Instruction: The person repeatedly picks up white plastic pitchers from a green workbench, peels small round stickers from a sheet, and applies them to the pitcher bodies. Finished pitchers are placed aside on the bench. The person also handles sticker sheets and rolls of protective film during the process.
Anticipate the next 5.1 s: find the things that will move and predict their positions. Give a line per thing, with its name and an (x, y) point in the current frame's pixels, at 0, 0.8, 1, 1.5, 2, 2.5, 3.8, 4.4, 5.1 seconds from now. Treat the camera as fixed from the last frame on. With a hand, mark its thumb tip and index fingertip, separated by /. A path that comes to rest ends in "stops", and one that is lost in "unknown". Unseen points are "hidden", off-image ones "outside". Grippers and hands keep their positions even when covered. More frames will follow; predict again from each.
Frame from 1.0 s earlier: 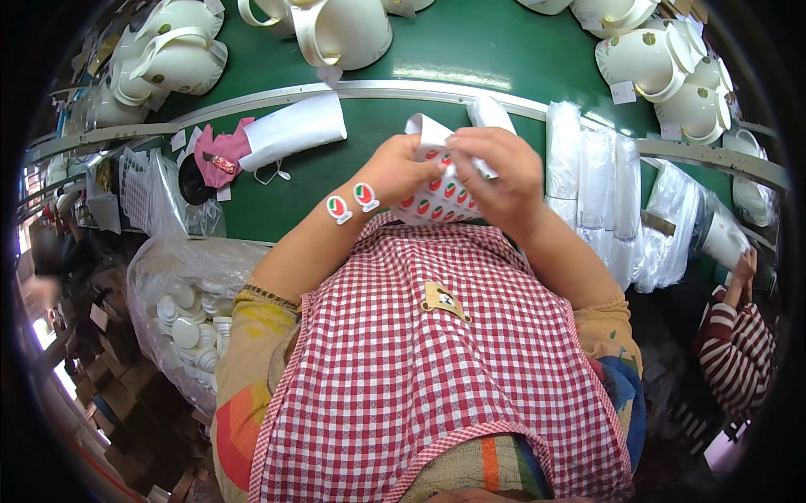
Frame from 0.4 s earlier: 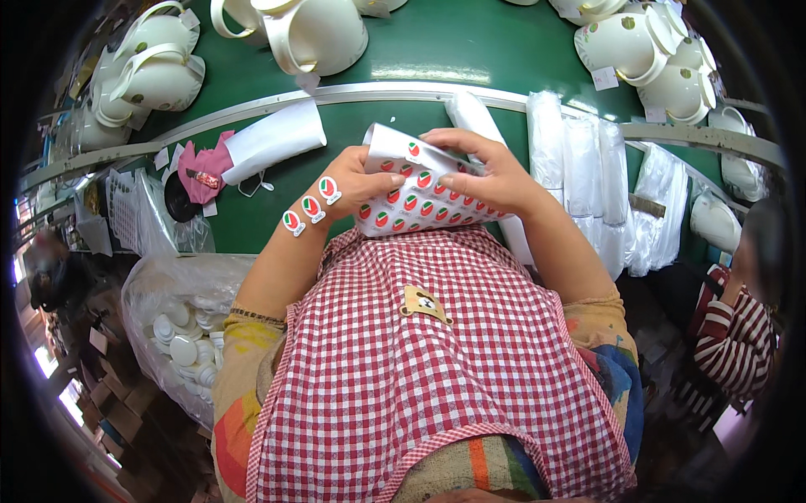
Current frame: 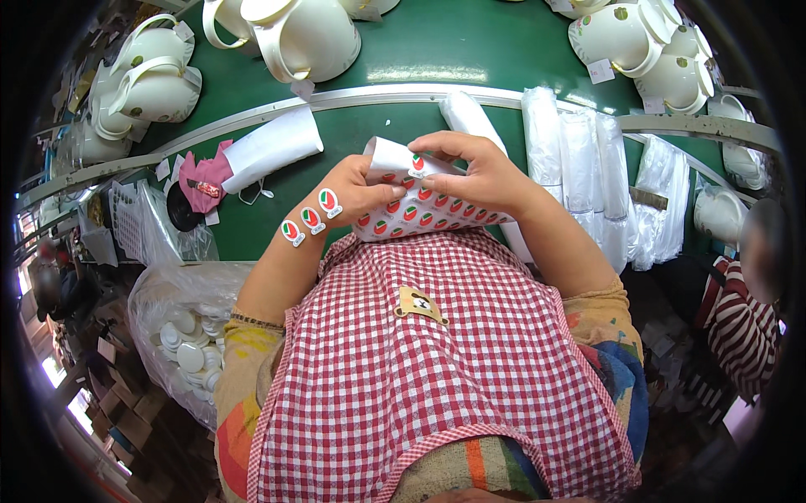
white sheet of red-green stickers: (418, 199) (422, 142) (424, 138) (428, 142) (430, 142) (424, 139) (415, 185) stops
round red-green sticker: (329, 201) (341, 202) (344, 198) (358, 207) (357, 208) (365, 145) (310, 191) (325, 199) (326, 200)
round red-green sticker: (417, 165) (417, 154) (416, 157) (419, 162) (422, 168) (382, 205) (301, 240) (317, 251) (315, 252)
left hand: (402, 195)/(413, 179) (398, 151)/(399, 140) (398, 150)/(406, 151) (410, 162)/(415, 153) (409, 163)/(414, 155) (397, 103)/(395, 109) (378, 179)/(385, 165) (388, 170)/(389, 161) (388, 170)/(391, 161)
right hand: (428, 183)/(412, 152) (420, 160)/(423, 161) (416, 166)/(421, 165) (420, 167)/(423, 171) (426, 171)/(422, 174) (396, 209)/(397, 215) (435, 188)/(430, 166) (448, 180)/(440, 170) (454, 173)/(448, 168)

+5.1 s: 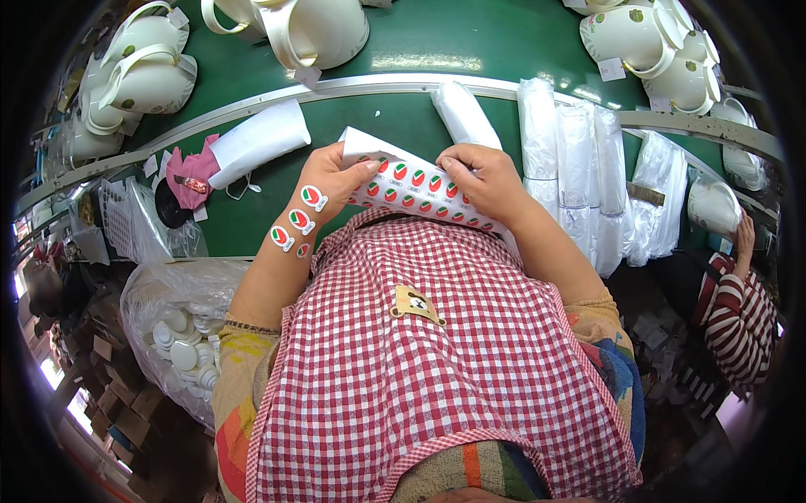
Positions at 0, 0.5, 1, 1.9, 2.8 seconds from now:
white sheet of red-green stickers: (408, 182) (416, 178) (444, 149) (398, 187) (409, 144)
round red-green sticker: (312, 196) (311, 194) (384, 138) (292, 208) (326, 153)
round red-green sticker: (302, 250) (300, 248) (296, 249) (288, 251) (318, 215)
round red-green sticker: hidden (449, 143) (305, 213) (260, 267) (286, 228)
left hand: (377, 164)/(380, 155) (376, 162)/(378, 153) (411, 125)/(407, 120) (355, 173)/(363, 158) (383, 127)/(385, 120)
right hand: (446, 167)/(439, 162) (464, 143)/(455, 141) (329, 223)/(317, 212) (433, 189)/(427, 176) (422, 152)/(420, 144)

